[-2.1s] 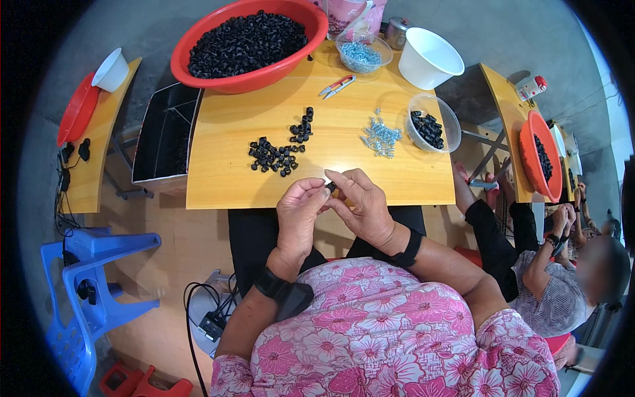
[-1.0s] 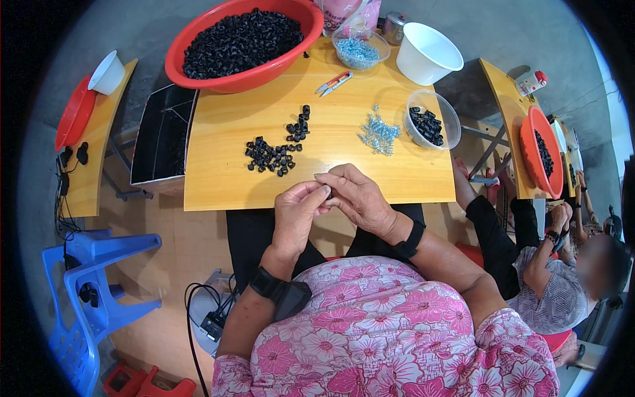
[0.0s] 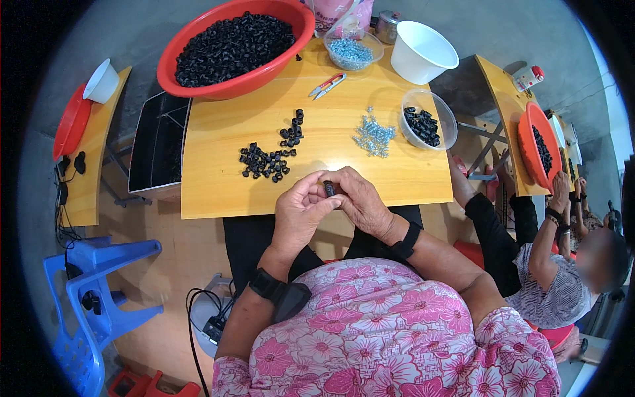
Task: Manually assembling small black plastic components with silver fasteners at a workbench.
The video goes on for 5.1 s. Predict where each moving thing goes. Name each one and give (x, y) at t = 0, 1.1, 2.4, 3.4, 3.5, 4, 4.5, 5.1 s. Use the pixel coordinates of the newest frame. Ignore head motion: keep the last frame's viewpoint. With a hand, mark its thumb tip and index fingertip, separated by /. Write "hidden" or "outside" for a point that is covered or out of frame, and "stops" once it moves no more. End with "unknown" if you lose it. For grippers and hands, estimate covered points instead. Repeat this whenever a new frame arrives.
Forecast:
small black plastic part: (300, 113) (300, 113) (300, 113) (298, 116) (298, 122) (324, 139) (330, 182) (327, 189)
left hand: (336, 202)/(326, 172) (341, 202)/(330, 172) (342, 198)/(332, 168) (337, 201)/(336, 178) (337, 202)/(336, 179) (335, 200)/(333, 177) (330, 191)/(326, 179) (326, 195)/(326, 189)
right hand: (334, 199)/(325, 177) (336, 198)/(329, 177) (341, 195)/(333, 177) (319, 120)/(303, 108) (312, 121)/(296, 112) (330, 145)/(325, 134) (333, 190)/(329, 175) (381, 173)/(381, 170)

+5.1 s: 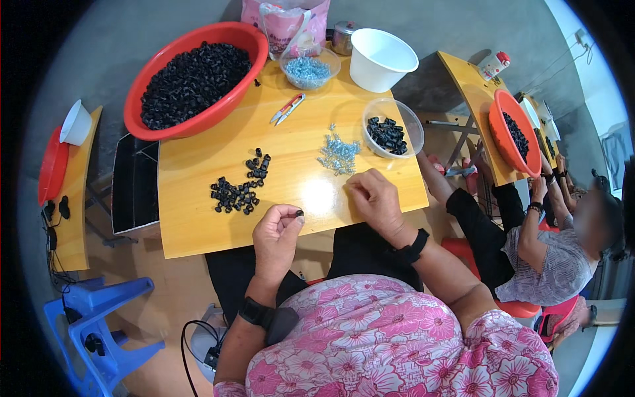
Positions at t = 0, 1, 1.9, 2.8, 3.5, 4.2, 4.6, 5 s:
small silver spring: hidden (346, 174) hidden hidden hidden (310, 214) (310, 213) hidden
right hand: (351, 189)/(350, 187) (352, 178)/(351, 175) (340, 194)/(335, 192) (319, 212)/(303, 206) (320, 216)/(306, 211) (319, 217)/(310, 206) (318, 215)/(311, 207) (316, 212)/(309, 206)

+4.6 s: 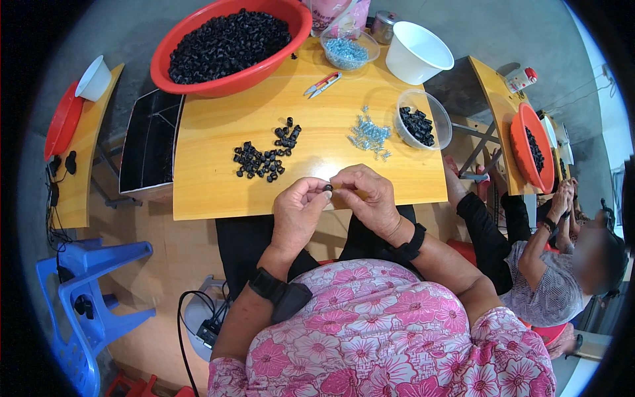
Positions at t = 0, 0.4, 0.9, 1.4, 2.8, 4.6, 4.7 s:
small black plastic part: (298, 129) (298, 129) (299, 128) hidden (330, 185) (325, 180) (325, 180)
left hand: (328, 195)/(327, 188) (329, 195)/(328, 190) (331, 203)/(330, 192) (331, 202)/(329, 193) (327, 195)/(325, 189) (315, 182)/(321, 183) (315, 182)/(321, 183)
right hand: (341, 193)/(336, 184) (340, 190)/(334, 183) (310, 130)/(303, 123) (314, 141)/(313, 139) (335, 184)/(327, 179) (329, 194)/(322, 175) (329, 194)/(323, 175)

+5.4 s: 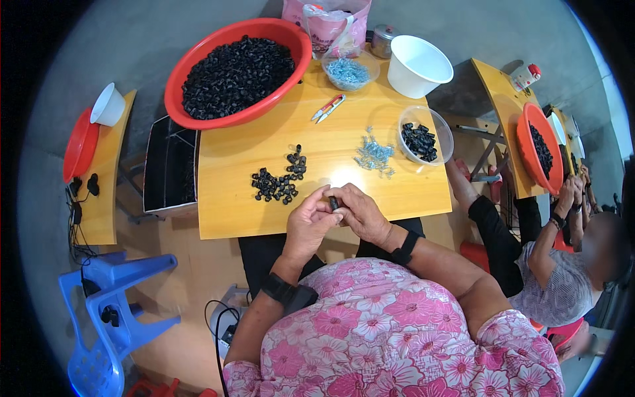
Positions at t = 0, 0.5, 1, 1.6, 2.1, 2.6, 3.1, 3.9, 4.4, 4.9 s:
small black plastic part: (334, 205) (335, 205) (331, 203) (334, 206) (336, 205) (357, 185) (377, 173) hidden hidden hidden
small black plastic part: (332, 199) (333, 200) (329, 199) (332, 201) (334, 200) (358, 180) (378, 167) hidden hidden hidden
small black plastic part: (299, 148) (299, 148) (299, 148) (299, 148) (299, 148) (299, 148) (299, 148) (299, 148) (305, 149) (331, 201)
left hand: (337, 214)/(329, 186) (337, 210)/(333, 191) (328, 204)/(330, 202) (338, 213)/(331, 187) (342, 210)/(337, 189) (330, 213)/(328, 191) (328, 213)/(328, 193) (332, 211)/(334, 193) (337, 212)/(337, 195) (324, 202)/(328, 195)
right hand: (341, 215)/(329, 193) (340, 212)/(330, 193) (337, 213)/(325, 195) (339, 211)/(329, 194) (343, 212)/(331, 194) (357, 190)/(352, 175) (382, 182)/(377, 161) (342, 151)/(328, 138) (312, 153)/(304, 148) (336, 206)/(331, 196)

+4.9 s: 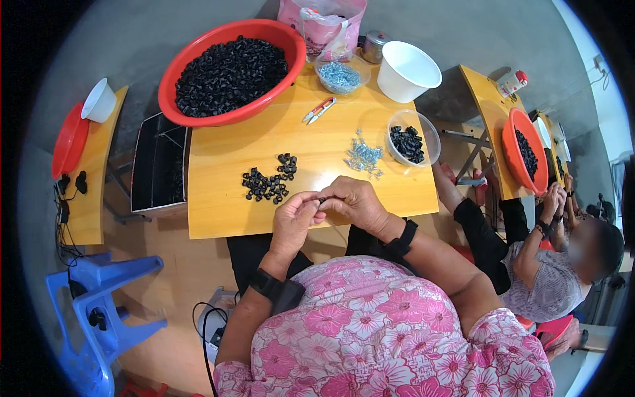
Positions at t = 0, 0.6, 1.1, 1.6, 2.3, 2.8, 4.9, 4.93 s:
small silver spring: hidden hidden (379, 178) (380, 179) (380, 179) (331, 199) hidden hidden
left hand: (314, 202)/(318, 196) (312, 208)/(317, 206) (314, 208)/(317, 205) (314, 208)/(318, 204) (318, 212)/(321, 205) (319, 209)/(322, 203) (325, 213)/(328, 205) (325, 213)/(328, 206)
right hand: (327, 206)/(322, 196) (333, 211)/(334, 205) (384, 182)/(386, 183) (385, 181)/(384, 181) (387, 180)/(384, 179) (344, 199)/(341, 191) (313, 180)/(309, 176) (316, 181)/(311, 177)

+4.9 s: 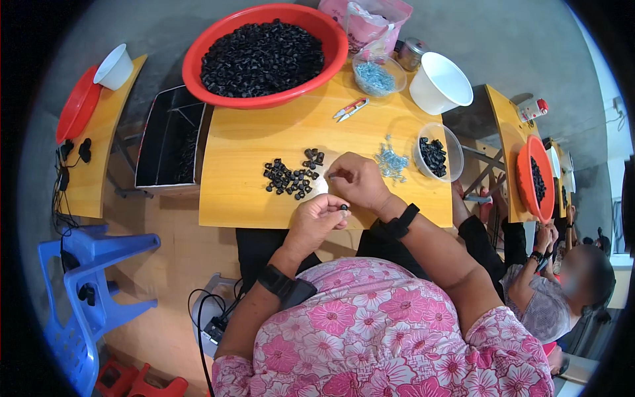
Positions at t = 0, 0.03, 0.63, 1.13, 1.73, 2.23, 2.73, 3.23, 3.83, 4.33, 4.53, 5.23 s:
small black plastic part: (331, 178) (333, 178) (355, 198) (353, 198) (349, 204) (348, 205) (349, 205) (345, 202) (343, 199) stops
left hand: (345, 215)/(348, 207) (345, 214)/(348, 207) (341, 210)/(344, 205) (342, 211)/(344, 205) (344, 213)/(343, 205) (345, 213)/(344, 208) (345, 213)/(343, 208) (342, 208)/(342, 205) (337, 202)/(340, 201) (336, 200)/(339, 200) (334, 199)/(339, 199) (340, 204)/(341, 196)
right hand: (335, 179)/(331, 174) (338, 180)/(334, 175) (357, 203)/(352, 196) (357, 205)/(351, 195) (361, 209)/(348, 199) (360, 210)/(345, 201) (357, 210)/(346, 201) (351, 210)/(340, 195) (343, 211)/(336, 190) (338, 215)/(338, 190) (342, 213)/(341, 189) (346, 214)/(339, 190)

